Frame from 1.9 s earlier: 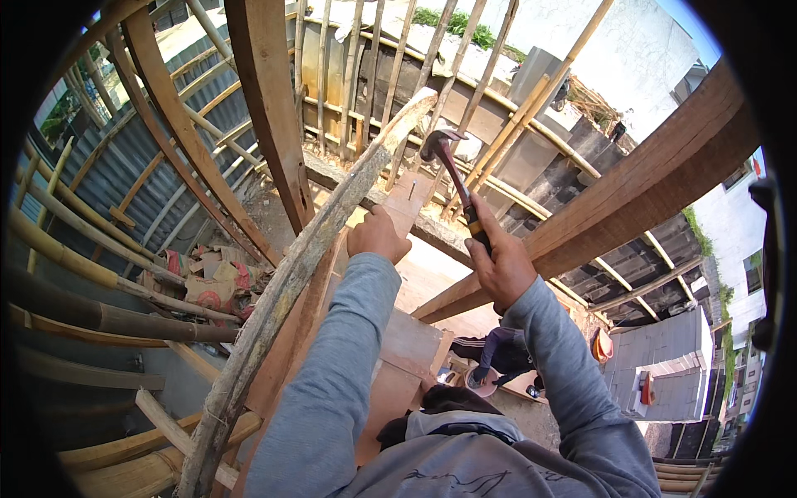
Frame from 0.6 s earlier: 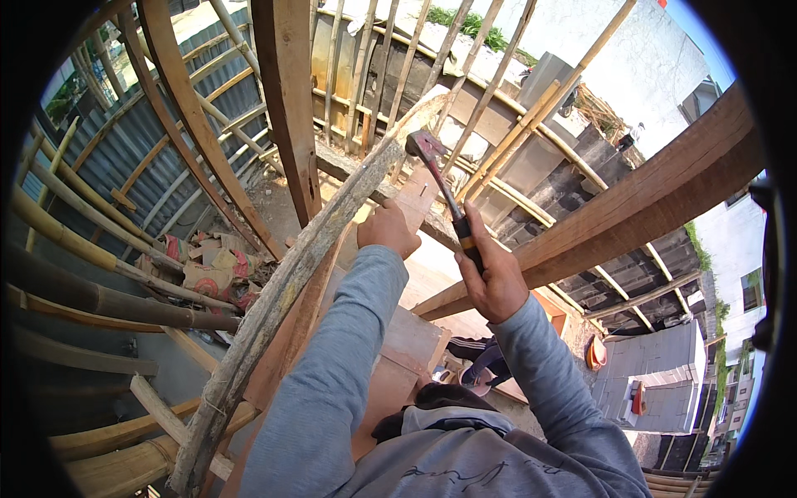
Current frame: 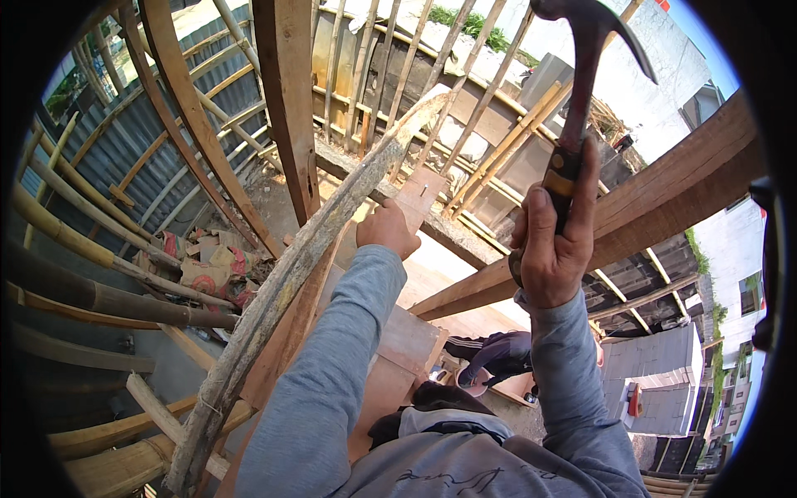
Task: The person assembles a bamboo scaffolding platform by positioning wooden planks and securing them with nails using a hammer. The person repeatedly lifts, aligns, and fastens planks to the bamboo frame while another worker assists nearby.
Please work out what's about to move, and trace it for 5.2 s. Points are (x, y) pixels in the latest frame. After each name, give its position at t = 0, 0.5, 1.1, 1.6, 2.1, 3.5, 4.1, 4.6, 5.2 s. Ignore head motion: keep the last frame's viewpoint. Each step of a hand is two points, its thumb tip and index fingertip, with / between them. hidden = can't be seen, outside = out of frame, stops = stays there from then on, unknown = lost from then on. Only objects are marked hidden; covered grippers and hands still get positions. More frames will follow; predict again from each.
claw hammer with black and yellow grip: (572, 137) (569, 142) (441, 299) (458, 318) (436, 340) (554, 111) (452, 240) (452, 210) (549, 164)
left hand: (408, 242)/(384, 213) (409, 242)/(383, 211) (386, 271)/(366, 214) (364, 338)/(321, 279) (340, 348)/(308, 303) (333, 344)/(302, 297) (333, 342)/(301, 294) (331, 340)/(299, 292) (328, 349)/(299, 300)
right hand: (522, 216)/(560, 167) (531, 213)/(572, 162) (439, 325)/(447, 293) (461, 339)/(458, 312) (446, 365)/(440, 328) (498, 207)/(537, 155) (467, 233)/(488, 189) (459, 242)/(468, 189) (490, 222)/(524, 181)

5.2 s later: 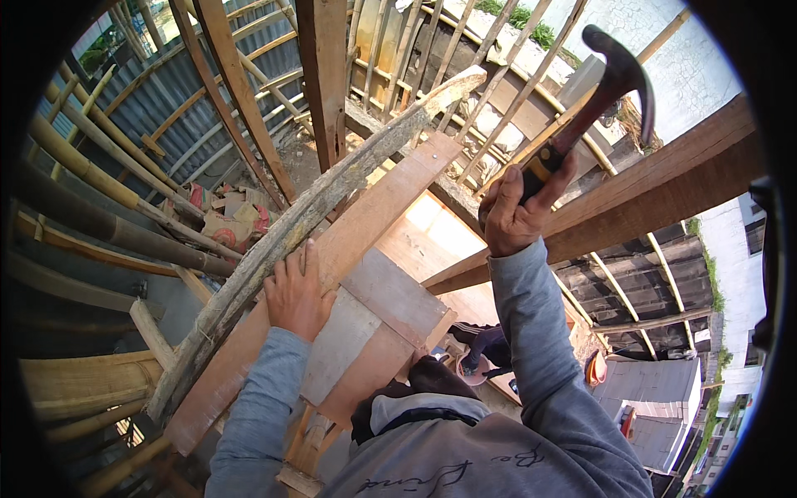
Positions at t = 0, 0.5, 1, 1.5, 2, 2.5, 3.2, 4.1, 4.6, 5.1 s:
claw hammer with black and yellow grip: (563, 139) (457, 287) (436, 325) (285, 329) (277, 298) (323, 334) hidden (324, 329) (397, 371) (331, 405)
smooth reddish wooden plank: (311, 274) (285, 301) (291, 307) (272, 298) stops
steel nail: hidden hidden hidden hidden hidden hidden (470, 382) (500, 372) (414, 424) (212, 465)
left hand: (328, 297)/(308, 243) (321, 310)/(281, 261) (328, 319)/(299, 305) (256, 293)/(270, 316) (276, 258)/(265, 248) (319, 258)/(311, 256) (334, 245)/(325, 246) (300, 298)/(309, 314) (392, 403)/(387, 389) (221, 439)/(214, 440)
right hand: (500, 189)/(536, 152) (460, 320)/(463, 285) (448, 358)/(441, 323) (451, 378)/(450, 363) (486, 401)/(490, 399) (486, 392)/(484, 392) (464, 383)/(460, 386) (489, 380)/(485, 376) (416, 408)/(409, 407) (362, 427)/(317, 387)

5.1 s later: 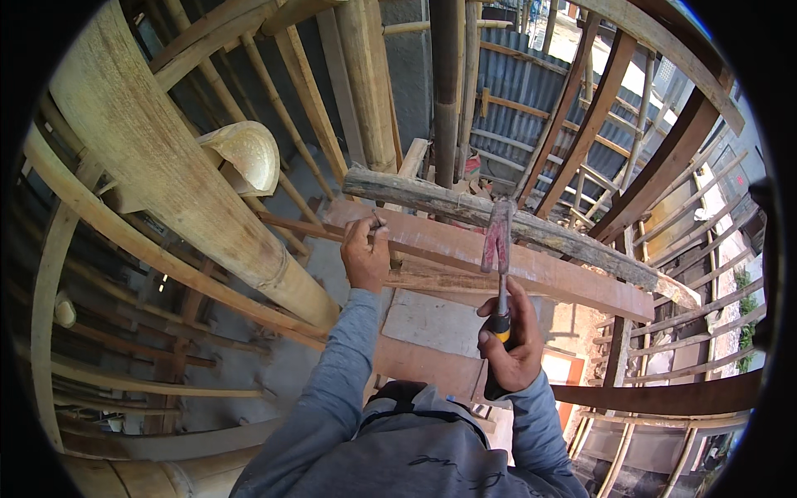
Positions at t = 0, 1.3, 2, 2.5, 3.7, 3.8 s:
claw hammer with black and yellow grip: (501, 299) (424, 214) (419, 225) (431, 205) (447, 177) (472, 147)
left hand: (385, 233)/(383, 226) (379, 223)/(378, 214) (335, 212)/(338, 222) (338, 215)/(343, 228) stops
right hand: (486, 333)/(512, 282) (438, 240)/(432, 199) (433, 248)/(426, 204) (445, 234)/(439, 186) (451, 207)/(457, 190) (466, 188)/(470, 174)

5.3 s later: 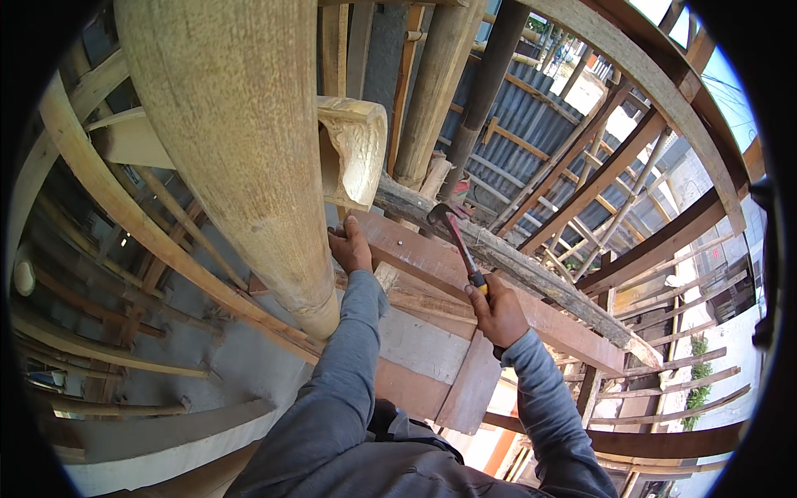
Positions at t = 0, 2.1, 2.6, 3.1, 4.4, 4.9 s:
claw hammer with black and yellow grip: (468, 261) (447, 292) (446, 294) (471, 298) (487, 335) (370, 346)
rough brown timber beam: (430, 303) (430, 303) (430, 303) (430, 303) (436, 352) (458, 356)
left hand: (347, 212)/(314, 219) (478, 260)/(473, 256) (480, 266)/(477, 250) (483, 286)/(484, 272) (485, 319)/(493, 309) (365, 306)/(382, 310)

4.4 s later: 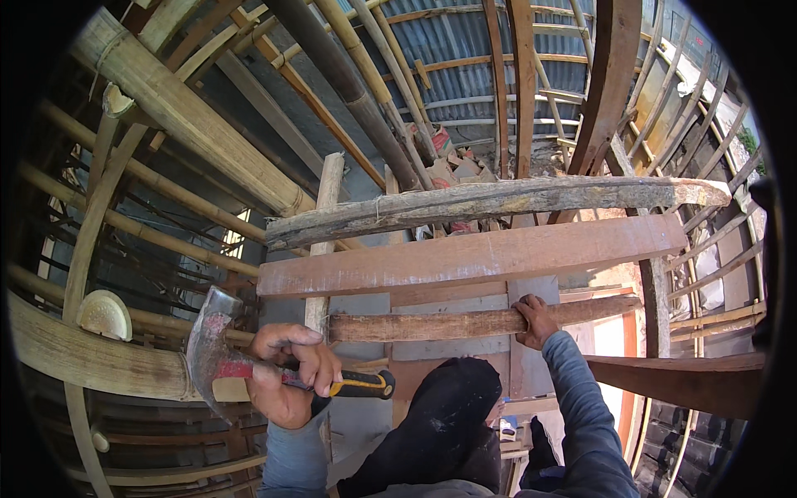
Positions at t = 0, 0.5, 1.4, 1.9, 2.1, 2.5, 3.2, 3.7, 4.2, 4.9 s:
claw hammer with black and yellow grip: (289, 375) (297, 393) (227, 410) (151, 15) (114, 60) (100, 123) (131, 119) hidden outside (196, 8)
rough brown timber beam: (479, 324) (504, 313) (439, 278) hidden hidden hidden hidden hidden hidden hidden
left hand: (250, 367)/(308, 332) (271, 361)/(300, 354) (151, 361)/(189, 370) unknown
right hand: (520, 337)/(515, 307) (550, 321)/(544, 295) (547, 337)/(554, 298) (661, 293)/(674, 219) (715, 245)/(711, 188) unknown

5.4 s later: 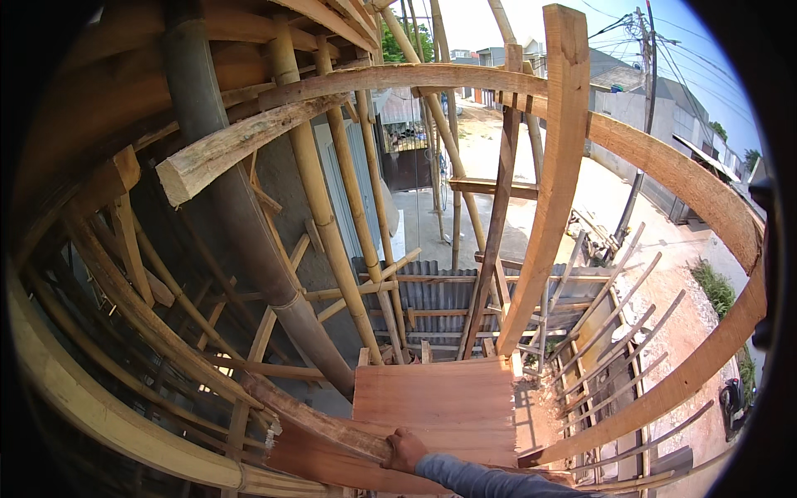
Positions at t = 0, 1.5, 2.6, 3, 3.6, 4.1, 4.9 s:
claw hammer with black and yellow grip: hidden outside (337, 463) (334, 467) (391, 448) (510, 482) outside
rough brown timber beam: (361, 442) (408, 302) (400, 398) (412, 434) (429, 425) (426, 432) (417, 435)
left hand: outside/(370, 496) (321, 482)/(319, 473) (325, 445)/(332, 444) (318, 448)/(325, 448) (387, 429)/(394, 429) (412, 449)/(415, 420) (396, 447)/(398, 425)
right hand: (382, 465)/(389, 441) (407, 304)/(396, 287) (427, 409)/(413, 385) (421, 441)/(412, 428) (393, 466)/(397, 448) (495, 488)/(497, 492) outside

